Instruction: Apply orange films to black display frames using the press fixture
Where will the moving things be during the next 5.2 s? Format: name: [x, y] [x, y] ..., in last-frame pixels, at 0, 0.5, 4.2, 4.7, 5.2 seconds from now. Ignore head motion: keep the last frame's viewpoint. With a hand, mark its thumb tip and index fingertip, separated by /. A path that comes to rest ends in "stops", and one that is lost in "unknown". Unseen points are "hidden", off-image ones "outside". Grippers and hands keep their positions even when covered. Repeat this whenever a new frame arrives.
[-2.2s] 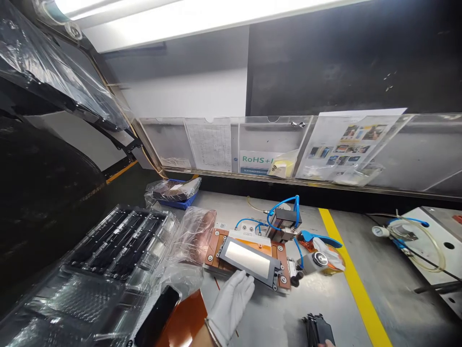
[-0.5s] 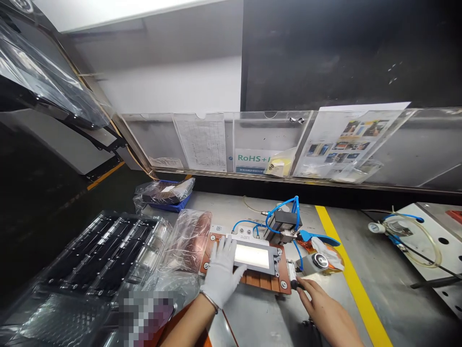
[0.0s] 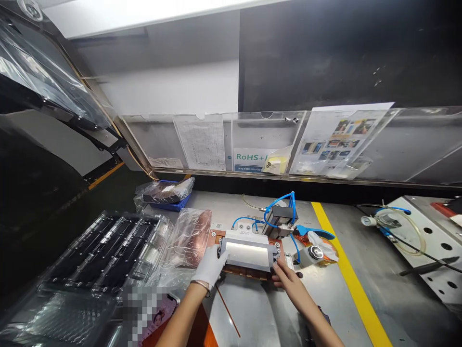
black display frame: [248, 255] [245, 323] outside outside hidden
left hand: [228, 251]/[224, 249] [210, 311]/[205, 289] outside outside unknown
right hand: [271, 264]/[273, 262] [288, 338]/[278, 313] unknown

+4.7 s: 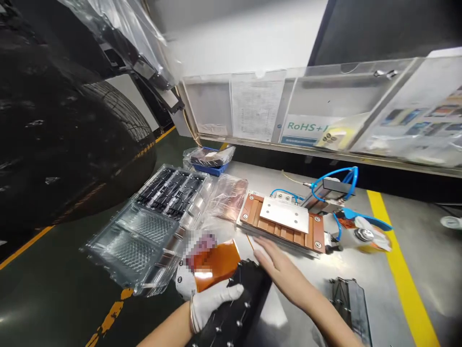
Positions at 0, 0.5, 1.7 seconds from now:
black display frame: [237, 310] hidden [250, 299]
right hand: [260, 255]/[254, 242] [269, 271]/[264, 269] [263, 271]/[259, 270]

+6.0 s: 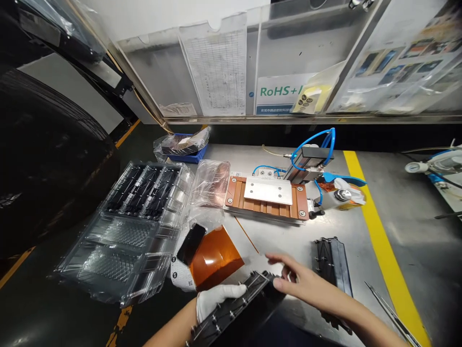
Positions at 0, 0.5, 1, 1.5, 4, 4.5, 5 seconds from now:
black display frame: [238, 313] [251, 312] [263, 286] [267, 287] [260, 296] [264, 288] [254, 282]
left hand: [244, 286]/[251, 302] [235, 262]/[241, 264] [260, 276]/[273, 273] [261, 291]/[278, 296] [249, 296]/[255, 304] [263, 287]/[278, 298] [231, 242]/[238, 244]
right hand: [273, 279]/[266, 259] [291, 302]/[277, 303] [297, 306]/[288, 286] [303, 301]/[288, 284] unknown

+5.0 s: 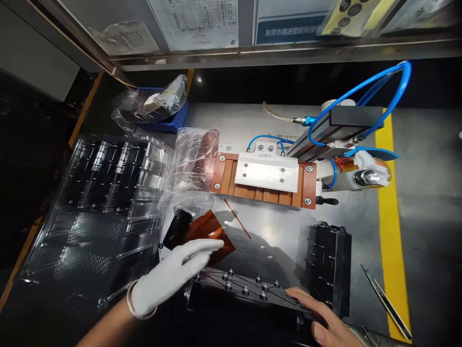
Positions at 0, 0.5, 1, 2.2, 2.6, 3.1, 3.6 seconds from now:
black display frame: [242, 295] [230, 293] [231, 298] [235, 294] stops
left hand: [210, 259]/[222, 252] [236, 258]/[245, 263] [233, 268]/[238, 250] [241, 267]/[236, 242] [240, 268]/[235, 241] [240, 268]/[233, 239] [236, 266]/[232, 241]

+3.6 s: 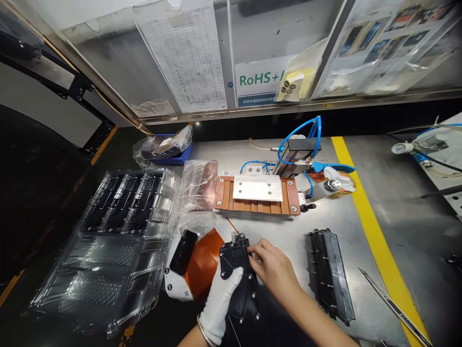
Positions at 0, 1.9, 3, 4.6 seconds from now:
black display frame: [241, 292] [236, 306] [250, 300] [254, 300]
left hand: [240, 265]/[236, 247] [240, 271]/[247, 280] [251, 296]/[261, 285] [262, 300]/[275, 294]
right hand: [251, 254]/[248, 254] [264, 262]/[265, 250] [280, 306]/[274, 289] [284, 306]/[277, 288]

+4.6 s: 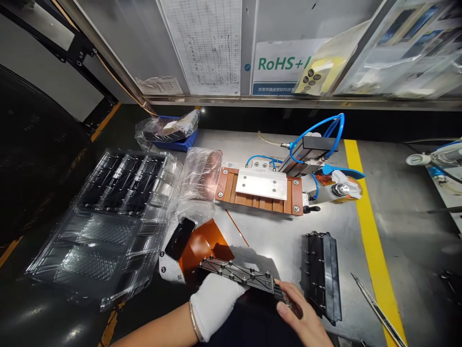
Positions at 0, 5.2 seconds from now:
black display frame: [245, 292] [67, 249]
right hand: [275, 301]/[268, 283] [252, 264]/[249, 264]

